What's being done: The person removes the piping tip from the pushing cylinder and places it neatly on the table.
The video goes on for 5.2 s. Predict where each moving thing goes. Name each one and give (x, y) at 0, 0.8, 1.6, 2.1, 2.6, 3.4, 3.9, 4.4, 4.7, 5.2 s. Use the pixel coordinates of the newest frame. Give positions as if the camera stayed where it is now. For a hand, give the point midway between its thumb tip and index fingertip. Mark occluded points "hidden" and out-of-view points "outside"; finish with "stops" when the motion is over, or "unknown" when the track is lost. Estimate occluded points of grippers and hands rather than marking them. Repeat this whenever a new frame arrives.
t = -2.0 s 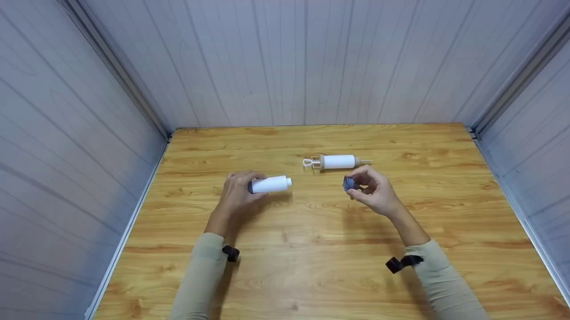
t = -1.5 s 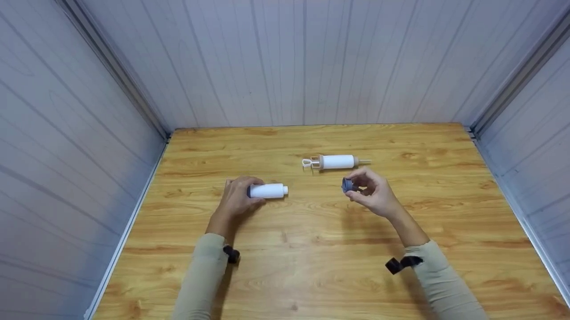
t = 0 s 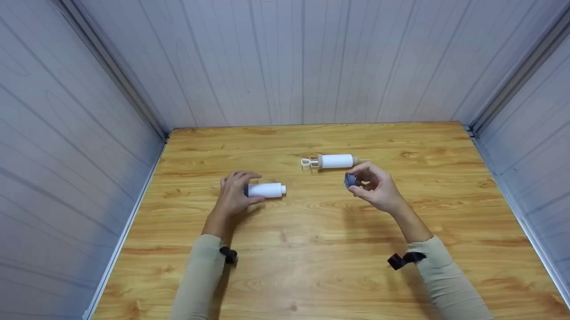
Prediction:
gray coupler ring: (350, 180) (340, 183) (330, 185) (325, 186) (320, 186) (318, 188) stops
left hand: (261, 186) (282, 182) (295, 182) (303, 183) (309, 185) stops
right hand: (347, 180) (338, 183) (329, 184) (323, 185) (319, 185) (316, 186) (315, 187) (315, 187) (315, 187) (320, 185)

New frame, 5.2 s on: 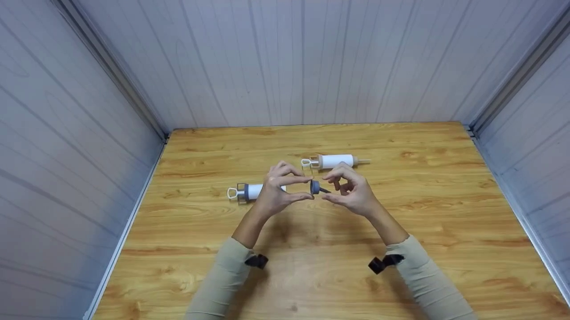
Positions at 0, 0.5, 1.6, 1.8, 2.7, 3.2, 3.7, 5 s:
gray piping tip: (323, 189) (324, 188) (321, 186) (321, 186) (318, 186) (312, 187) stops

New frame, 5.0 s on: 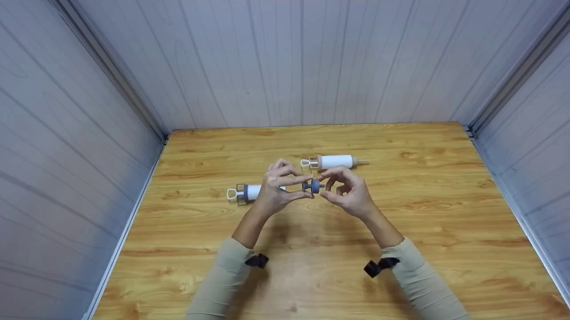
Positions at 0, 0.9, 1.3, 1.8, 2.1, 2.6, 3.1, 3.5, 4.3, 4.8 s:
gray coupler ring: (315, 186) (317, 188) (318, 188) (323, 185) (324, 186) (329, 187) (337, 188) (340, 187) (342, 181) (343, 180)
gray piping tip: (310, 186) (310, 188) (310, 187) (307, 187) (305, 187) (297, 186) (295, 185) (298, 184) (306, 177) (310, 177)
left hand: (310, 184) (312, 186) (311, 186) (308, 186) (305, 184) (297, 183) (296, 183) (298, 183) (305, 176) (309, 176)
right hand: (319, 183) (316, 186) (319, 187) (323, 185) (324, 185) (330, 186) (338, 188) (340, 187) (342, 181) (343, 179)

